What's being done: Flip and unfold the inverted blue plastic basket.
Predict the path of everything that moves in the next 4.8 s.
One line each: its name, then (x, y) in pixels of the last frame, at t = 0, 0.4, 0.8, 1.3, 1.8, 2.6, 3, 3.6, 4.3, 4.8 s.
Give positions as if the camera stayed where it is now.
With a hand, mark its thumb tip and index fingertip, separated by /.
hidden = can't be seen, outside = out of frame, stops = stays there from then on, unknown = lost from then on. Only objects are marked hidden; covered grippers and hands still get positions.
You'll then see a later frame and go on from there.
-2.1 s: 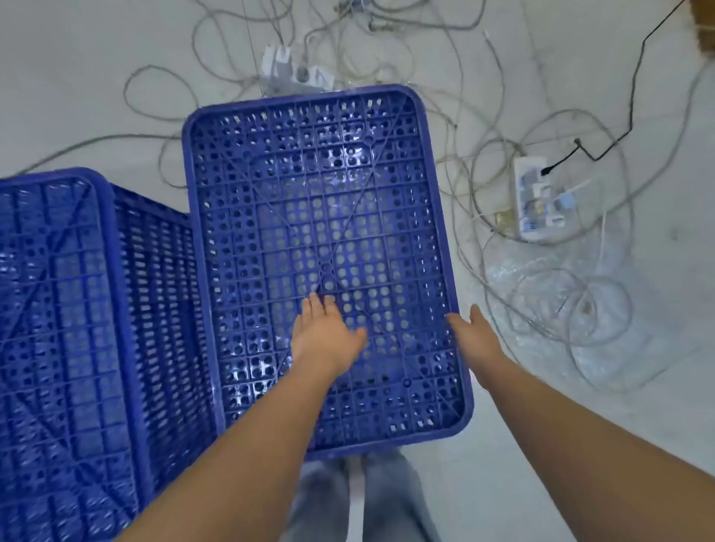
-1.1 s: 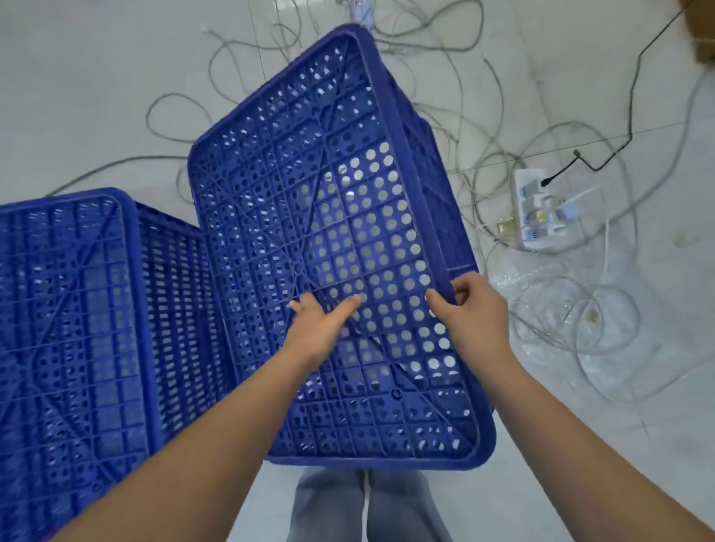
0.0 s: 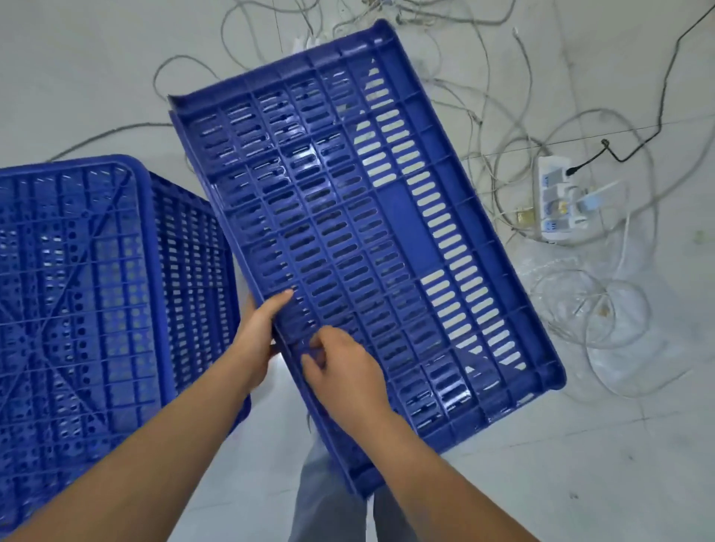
blue perforated plastic basket: (363, 257) (364, 267) (370, 270) (383, 262) (380, 255) (368, 257) (367, 260) (357, 260) (368, 309) (393, 245)
left hand: (291, 289)/(279, 282) (288, 319)/(283, 310) (283, 255)/(207, 214) (298, 258)/(253, 213) (294, 286)/(247, 247) (234, 252)/(153, 214) (233, 278)/(165, 236) (276, 198)/(240, 109) (297, 252)/(273, 201) (302, 235)/(289, 202)
right hand: (302, 349)/(311, 342) (450, 301)/(466, 269) (415, 308)/(479, 289) (414, 302)/(495, 256) (428, 282)/(489, 215) (487, 242)/(564, 238) (486, 231)/(559, 225) (404, 187)/(436, 108) (420, 231)/(430, 193) (456, 247)/(465, 218)

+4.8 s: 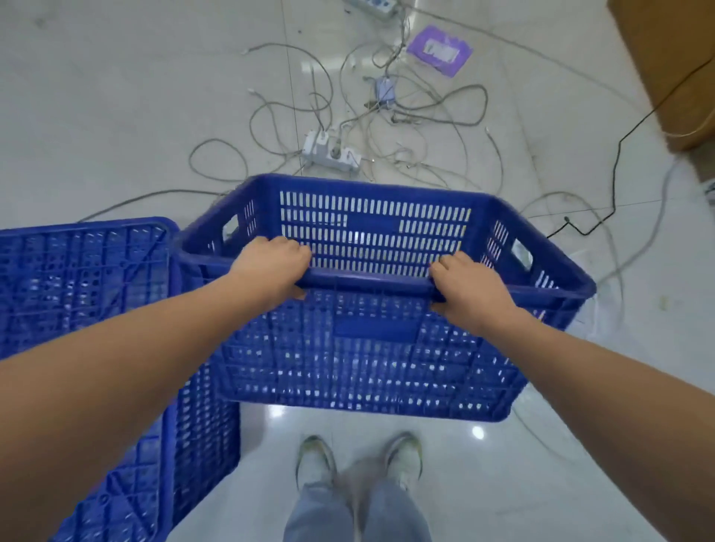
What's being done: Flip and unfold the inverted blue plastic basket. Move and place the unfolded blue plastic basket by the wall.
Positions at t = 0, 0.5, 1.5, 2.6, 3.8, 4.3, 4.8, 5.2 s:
blue perforated plastic basket: (378, 296) (373, 292) (370, 340) (368, 340) hidden hidden hidden hidden
left hand: (305, 286)/(297, 260) (288, 375)/(309, 355) (288, 459)/(309, 427) (234, 322)/(207, 327) unknown
right hand: (429, 300)/(435, 277) (444, 376)/(427, 353) (431, 455)/(413, 428) (497, 337)/(531, 332) unknown

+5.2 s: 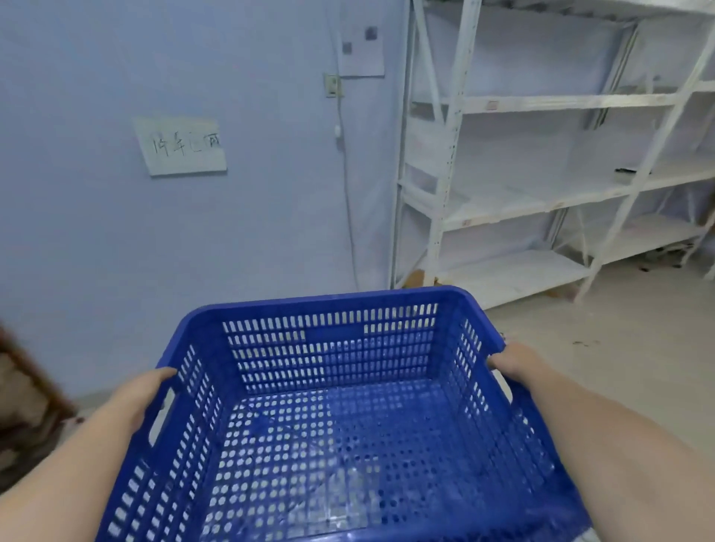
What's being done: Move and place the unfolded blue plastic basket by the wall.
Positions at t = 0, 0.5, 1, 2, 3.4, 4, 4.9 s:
blue perforated plastic basket: (341, 419) (277, 340) (252, 290) (236, 286) (237, 355) (239, 352) (237, 344)
left hand: (178, 370)/(173, 386) (145, 325)/(132, 343) (140, 286)/(133, 305) (161, 286)/(157, 296) (180, 362)/(170, 376) (186, 358)/(186, 362) (189, 351)/(189, 356)
right hand: (492, 368)/(497, 367) (385, 305)/(391, 308) (336, 253)/(345, 259) (307, 271)/(314, 279) (294, 340)/(304, 342) (296, 338)/(300, 342) (293, 328)/(294, 331)

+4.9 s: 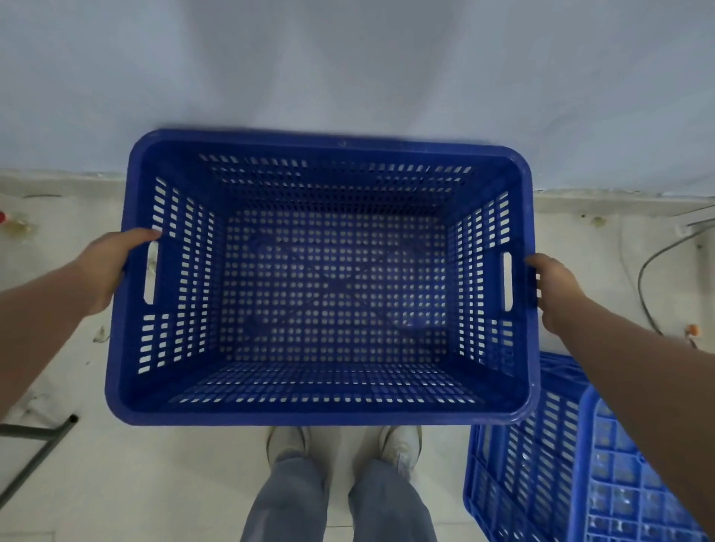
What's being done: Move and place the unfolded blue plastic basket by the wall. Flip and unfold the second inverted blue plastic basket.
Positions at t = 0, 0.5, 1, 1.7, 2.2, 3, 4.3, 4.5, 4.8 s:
blue perforated plastic basket: (330, 279) (341, 310) (341, 310) hidden hidden hidden hidden hidden hidden
left hand: (164, 232)/(167, 240) (299, 276)/(300, 230) unknown
right hand: (525, 258)/(516, 263) (436, 259)/(444, 241) unknown

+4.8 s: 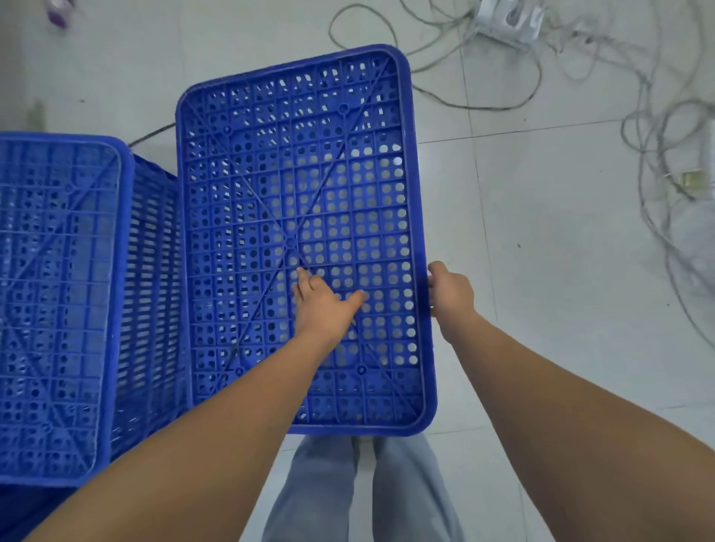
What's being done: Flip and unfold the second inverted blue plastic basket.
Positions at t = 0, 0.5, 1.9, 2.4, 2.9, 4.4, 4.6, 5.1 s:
blue perforated plastic basket: (302, 244) (345, 238) (316, 227) (293, 240) (303, 237) (340, 246) stops
left hand: (362, 290)/(312, 271) (377, 278)/(338, 259) (225, 226)/(227, 236) (199, 244)/(208, 256) (210, 258)/(201, 267) (304, 330)/(301, 325) (301, 328)/(311, 356) (249, 243)/(195, 191)
right hand: (429, 267)/(426, 283) (449, 239)/(476, 264) (290, 251)/(291, 249) (404, 261)/(399, 274) (405, 246)/(404, 260) (496, 237)/(575, 229) (503, 229)/(579, 228) (458, 295)/(524, 298)

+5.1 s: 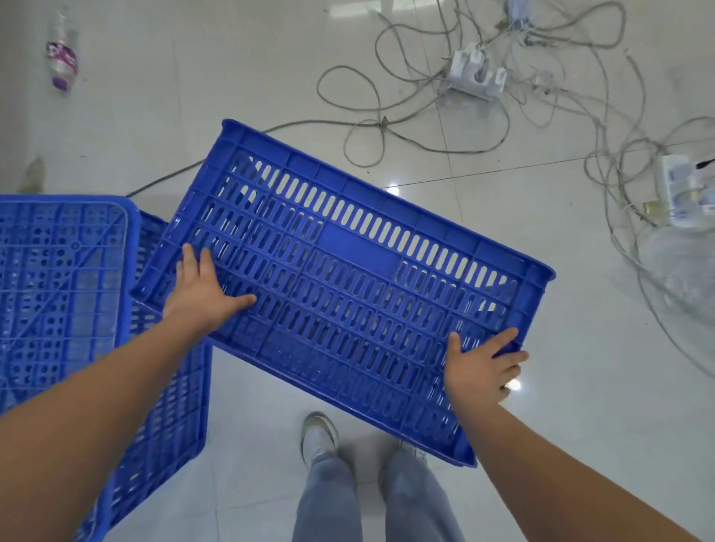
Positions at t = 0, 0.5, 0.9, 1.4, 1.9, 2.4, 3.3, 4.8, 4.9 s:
blue perforated plastic basket: (344, 291) (350, 289) (357, 291) (358, 293) (359, 316) (366, 234) (361, 311) (412, 296) (432, 257)
left hand: (255, 292)/(203, 246) (272, 323)/(220, 299) (274, 323)/(222, 308) (295, 240)/(288, 173) (296, 256)/(281, 218) (304, 290)/(311, 275) (319, 432)/(326, 410) outside outside
right hand: (456, 332)/(516, 332) (474, 291)/(530, 270) (476, 265)/(527, 228) (412, 217)/(410, 161) (428, 221)/(431, 201) (457, 280)/(447, 263) (435, 426)/(428, 399) outside outside

